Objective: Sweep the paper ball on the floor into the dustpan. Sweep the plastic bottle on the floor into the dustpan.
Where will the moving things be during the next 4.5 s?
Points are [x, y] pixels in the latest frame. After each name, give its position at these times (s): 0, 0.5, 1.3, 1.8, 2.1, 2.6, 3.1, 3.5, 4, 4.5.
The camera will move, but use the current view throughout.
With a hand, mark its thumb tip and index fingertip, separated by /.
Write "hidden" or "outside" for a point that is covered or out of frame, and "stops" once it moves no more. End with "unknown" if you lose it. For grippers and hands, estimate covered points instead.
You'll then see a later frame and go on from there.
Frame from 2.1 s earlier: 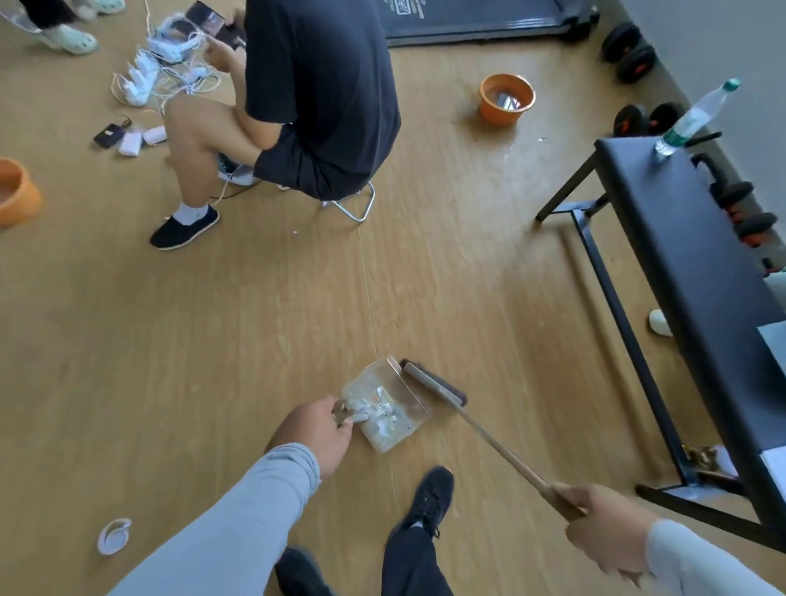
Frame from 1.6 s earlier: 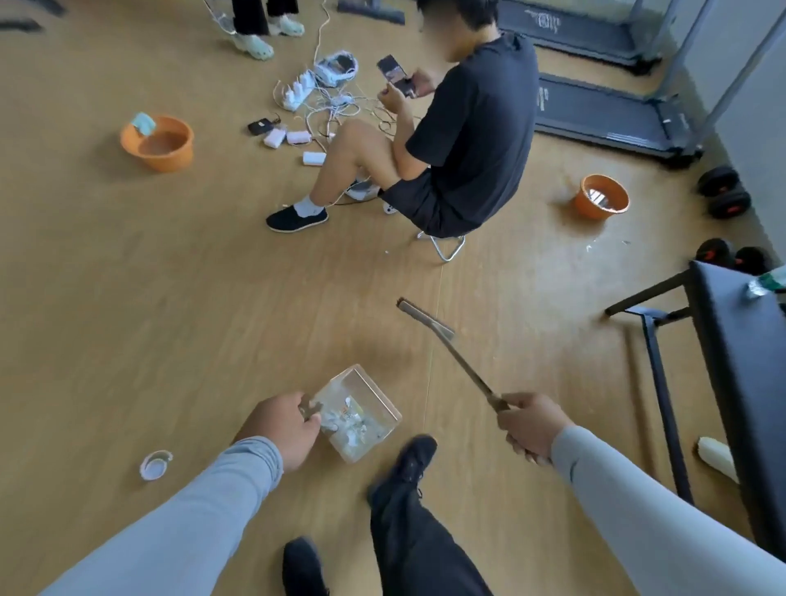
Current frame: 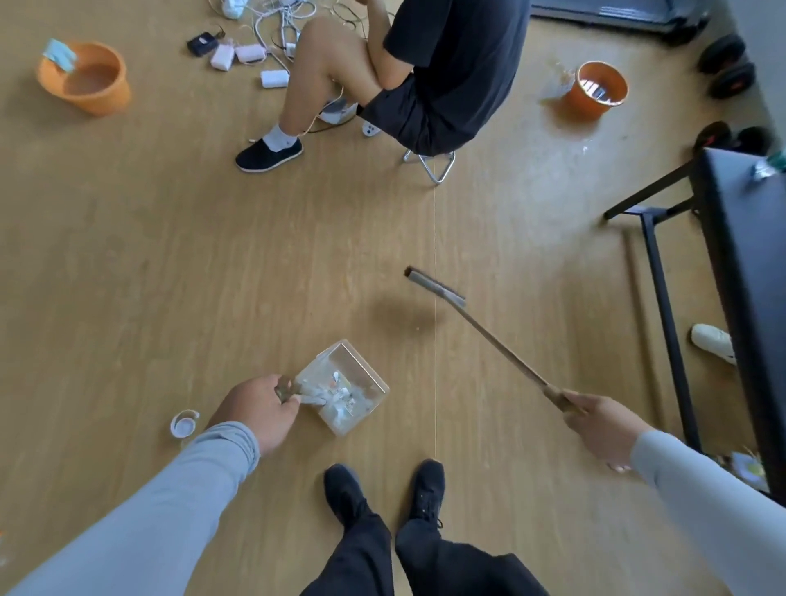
long-handled broom: hidden [496, 416] [499, 424] [526, 412] [481, 449] [560, 380] [462, 473] [470, 473] [173, 591] [7, 537]
clear long-handled dustpan: [340, 387] [381, 409] [410, 417] [406, 426] [407, 429] [405, 437] [401, 451] [325, 509] outside outside
left hand: [292, 390]/[288, 386] [351, 424]/[339, 410] [379, 419]/[370, 414] [377, 426]/[371, 423] [378, 431]/[370, 423] [376, 438]/[366, 432] [386, 451]/[377, 447] [286, 565]/[279, 535] outside outside

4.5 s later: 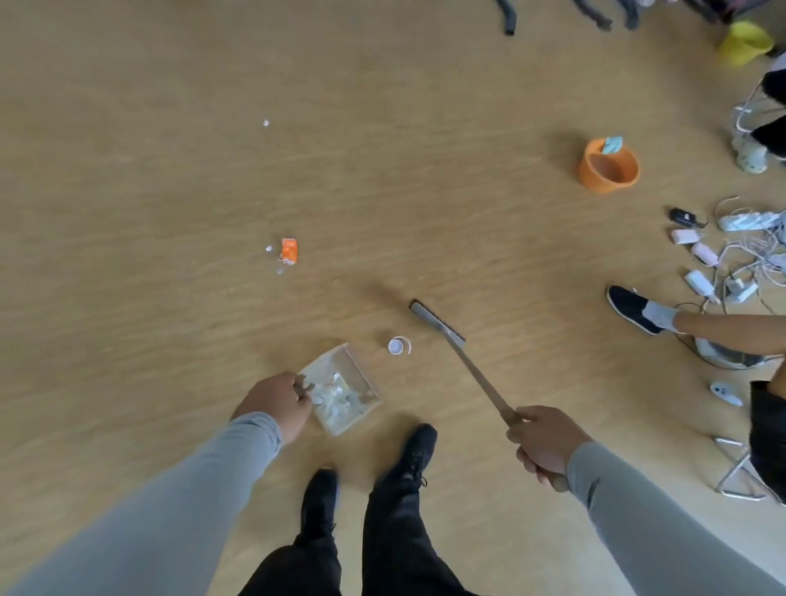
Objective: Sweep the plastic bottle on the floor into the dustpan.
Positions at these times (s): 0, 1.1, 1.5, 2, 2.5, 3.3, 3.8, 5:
long-handled broom: [467, 361] [398, 398] [443, 351] [396, 268] [278, 196] [206, 148] [239, 142] [195, 202]
clear long-handled dustpan: [339, 390] [319, 389] [283, 398] [240, 328] [147, 267] [121, 218] [131, 207] [141, 204]
white plastic cap with ring: [398, 347] [318, 387] [288, 399] [246, 326] [150, 266] [122, 219] [130, 210] hidden
orange wrapper: [289, 251] [289, 251] [289, 251] [289, 251] [289, 251] [289, 251] [180, 168] [146, 202]
left hand: [305, 390]/[301, 385] [298, 390]/[296, 390] [210, 392]/[205, 398] [145, 340]/[138, 341] [65, 266]/[64, 267] [78, 218]/[77, 223] [102, 205]/[103, 212] [109, 196]/[108, 201]
right hand: [520, 433]/[507, 415] [507, 471]/[489, 448] [530, 444]/[507, 422] [482, 318]/[463, 303] [339, 227]/[334, 221] [274, 148]/[268, 156] [304, 150]/[301, 149] [259, 210]/[256, 213]

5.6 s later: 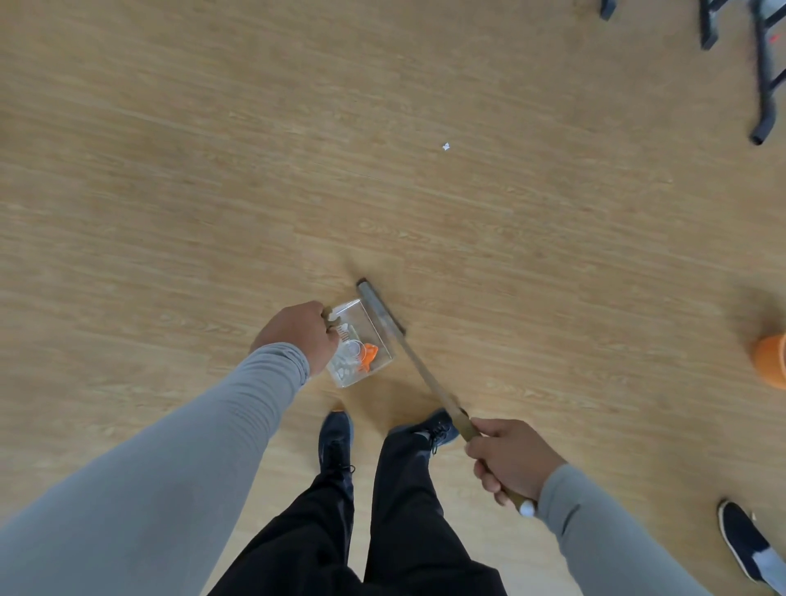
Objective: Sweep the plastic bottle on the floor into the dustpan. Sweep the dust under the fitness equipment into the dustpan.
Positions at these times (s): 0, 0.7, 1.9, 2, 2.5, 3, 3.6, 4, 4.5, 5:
long-handled broom: [415, 360] [448, 308] [605, 64] [591, 44] outside outside [491, 6] [477, 19] outside outside
clear long-handled dustpan: [357, 343] [293, 344] [464, 21] outside outside [418, 13] outside outside outside outside
white plastic cap with ring: [350, 351] [298, 356] [466, 33] [453, 9] [413, 7] [417, 19] hidden hidden hidden hidden
orange wrapper: [368, 356] [351, 346] [420, 182] [420, 180] [396, 193] [385, 208] [384, 207] [386, 206] [385, 201] [421, 147]
left hand: [328, 326]/[323, 323] [217, 341]/[212, 339] [373, 12]/[361, 15] outside outside outside/[383, 3] outside outside outside outside
right hand: [476, 450]/[466, 420] [552, 410]/[533, 387] [635, 137]/[624, 155] [625, 112]/[616, 131] [587, 30]/[579, 35] [565, 13]/[561, 10] [577, 21]/[562, 25] [524, 46]/[511, 57] outside/[553, 8] outside

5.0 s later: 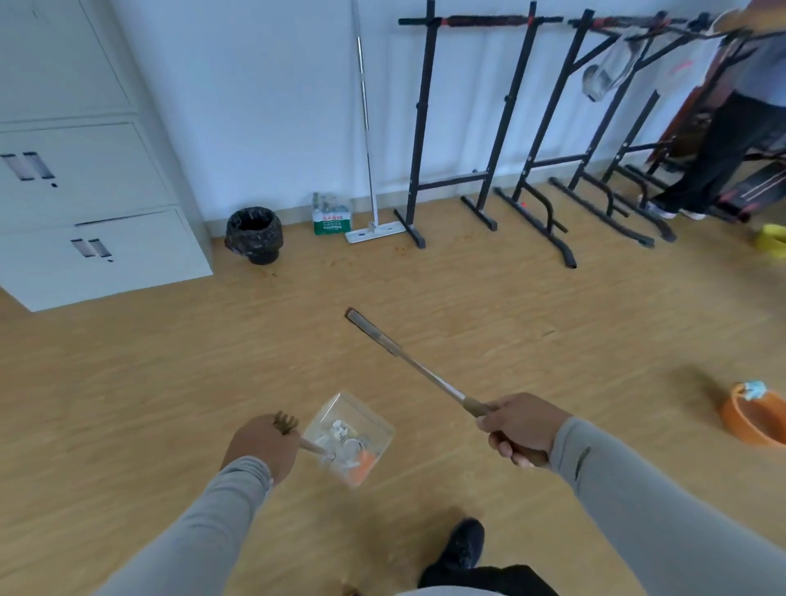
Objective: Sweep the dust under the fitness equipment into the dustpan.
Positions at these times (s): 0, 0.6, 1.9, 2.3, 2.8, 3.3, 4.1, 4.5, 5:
long-handled broom: [421, 370] [458, 397] [548, 283] [522, 242] [511, 217] [534, 199] [519, 161] [503, 146] [498, 139]
clear long-handled dustpan: [348, 439] [373, 395] [487, 267] [465, 226] [458, 205] [488, 191] [481, 168] [475, 161] [482, 146]
orange wrapper: [362, 466] [388, 420] [499, 284] [474, 239] [467, 216] [498, 201] [491, 172] [485, 164] [491, 148]
left hand: [291, 429]/[288, 440] [315, 395]/[309, 405] [434, 251]/[430, 258] [426, 215]/[424, 217] [424, 198]/[424, 196] [458, 183]/[457, 185] [459, 165]/[458, 169] [456, 159]/[454, 162] [466, 149]/[468, 145]
right hand: [483, 425]/[474, 422] [512, 464]/[506, 445] [573, 321]/[567, 328] [545, 274]/[540, 278] [534, 242]/[530, 246] [562, 222]/[559, 223] [553, 167]/[550, 171] [530, 151]/[529, 157] [521, 144]/[518, 147]

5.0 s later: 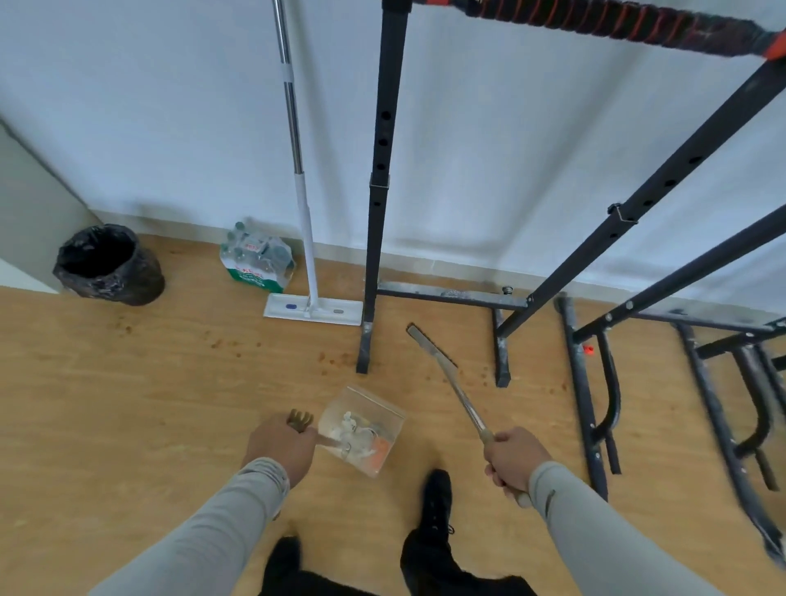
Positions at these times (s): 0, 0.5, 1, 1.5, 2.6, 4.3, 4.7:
long-handled broom: [457, 387] [448, 318] [467, 383] [462, 327] [513, 369] [380, 496] [338, 424]
clear long-handled dustpan: [361, 430] [405, 378] [412, 368] [419, 368] [423, 386] [245, 538] [225, 527]
orange wrapper: [377, 452] [421, 390] [429, 380] [434, 380] [439, 402] [254, 573] [239, 557]
left hand: [308, 424]/[301, 433] [373, 399]/[370, 402] [400, 387]/[401, 388] [393, 387]/[391, 389] [383, 423]/[376, 422] [162, 574]/[160, 569] [124, 585]/[121, 579]
right hand: [496, 456]/[487, 455] [469, 360]/[460, 349] [544, 447]/[524, 422] [498, 381]/[482, 360] [567, 446]/[546, 418] [441, 590]/[442, 571] [401, 481]/[391, 466]

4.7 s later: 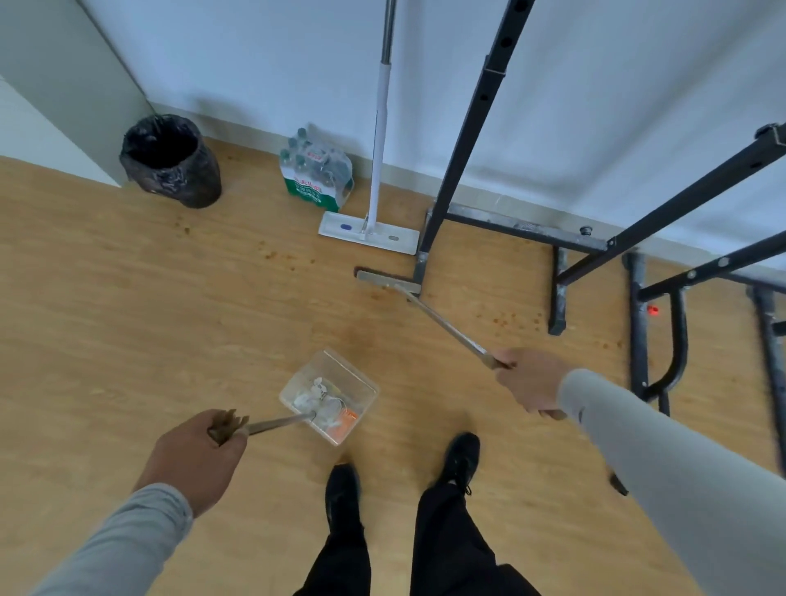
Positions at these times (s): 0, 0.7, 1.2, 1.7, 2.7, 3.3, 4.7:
long-handled broom: [438, 318] [510, 454] [512, 444] [462, 459] [482, 484] [558, 567] outside
clear long-handled dustpan: [329, 396] [349, 433] [376, 419] [369, 411] [384, 424] [408, 462] outside
orange wrapper: [344, 424] [357, 467] [367, 446] [355, 438] [378, 453] [402, 499] outside
left hand: [242, 427]/[237, 423] [273, 439]/[267, 432] [349, 406]/[347, 401] [345, 388]/[341, 388] [345, 389]/[338, 386] [371, 440]/[367, 427] outside
right hand: [508, 379]/[491, 367] [620, 535]/[594, 509] [550, 544]/[538, 517] outside/[538, 564] outside outside outside

